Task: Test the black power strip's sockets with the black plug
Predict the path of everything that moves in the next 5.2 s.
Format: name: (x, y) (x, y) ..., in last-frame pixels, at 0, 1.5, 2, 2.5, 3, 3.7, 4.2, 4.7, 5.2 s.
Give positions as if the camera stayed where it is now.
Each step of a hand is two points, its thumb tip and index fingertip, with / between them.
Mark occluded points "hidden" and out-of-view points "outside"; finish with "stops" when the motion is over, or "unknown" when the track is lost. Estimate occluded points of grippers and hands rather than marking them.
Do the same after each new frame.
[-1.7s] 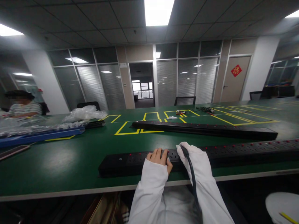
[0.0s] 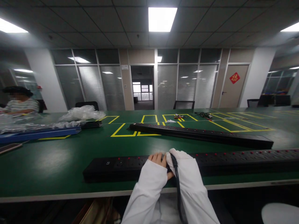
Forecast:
black plug with cord: (174, 161) (162, 165) stops
long black power strip with red lights: (202, 162) (192, 164) stops
left hand: (172, 169)/(166, 154) (159, 174)/(155, 157) (159, 174)/(155, 156) (159, 174)/(156, 156) (158, 174)/(156, 156) (158, 174)/(156, 157) (159, 175)/(156, 157) (157, 174)/(155, 157) (152, 168)/(155, 157)
right hand: (168, 155)/(172, 151) (158, 157)/(161, 160) (158, 158)/(161, 160) (158, 157)/(161, 160) (158, 157)/(161, 160) (157, 157)/(161, 159) (159, 161)/(163, 154) (158, 158)/(162, 158) (161, 156)/(162, 159)

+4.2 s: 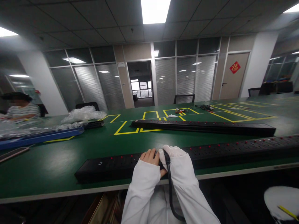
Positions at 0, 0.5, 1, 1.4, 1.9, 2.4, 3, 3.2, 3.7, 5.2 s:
left hand: (165, 168)/(160, 151) (163, 167)/(159, 151) (157, 162)/(160, 152) (157, 159)/(159, 148) (156, 157)/(160, 152) (155, 156)/(158, 155) (155, 157)/(158, 158) (155, 156)/(157, 157) (153, 157)/(157, 154) (154, 156)/(155, 151)

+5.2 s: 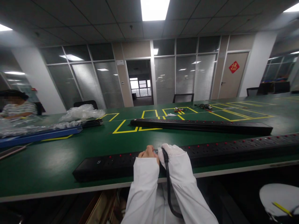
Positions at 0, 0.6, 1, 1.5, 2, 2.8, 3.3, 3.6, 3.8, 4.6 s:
right hand: (163, 148)/(165, 152) (161, 149)/(165, 152) (161, 151)/(166, 145) stops

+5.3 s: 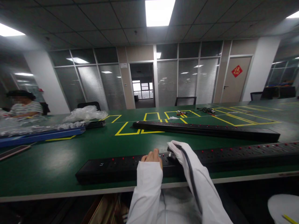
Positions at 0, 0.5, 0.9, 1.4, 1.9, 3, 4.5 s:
black plug with cord: (174, 152) (181, 153) (180, 159) stops
left hand: (155, 156)/(158, 152) (155, 158)/(159, 157) (156, 159)/(158, 156) (156, 160)/(157, 154) (155, 160)/(156, 152) (156, 158)/(158, 154) (168, 161)/(170, 151)
right hand: (168, 147)/(171, 146) (180, 143)/(180, 151) (176, 152)/(177, 157) (177, 151)/(178, 156) (174, 155)/(178, 150) (177, 151)/(178, 155) (174, 156)/(178, 150)

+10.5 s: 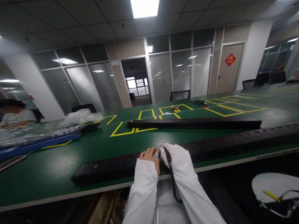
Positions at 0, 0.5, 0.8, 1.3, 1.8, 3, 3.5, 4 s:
black plug with cord: (168, 156) (168, 156) (168, 155) (168, 156) (168, 154) (179, 146) stops
left hand: (156, 157)/(159, 149) (156, 156)/(159, 148) (157, 158)/(160, 148) (158, 155)/(160, 148) (157, 155)/(160, 148) (158, 156)/(160, 148) (164, 154)/(165, 145) (172, 154)/(170, 145)
right hand: (162, 150)/(164, 151) (163, 150)/(167, 146) (162, 151)/(167, 147) (162, 149)/(167, 147) (162, 150)/(167, 146) (173, 146)/(176, 141) unknown

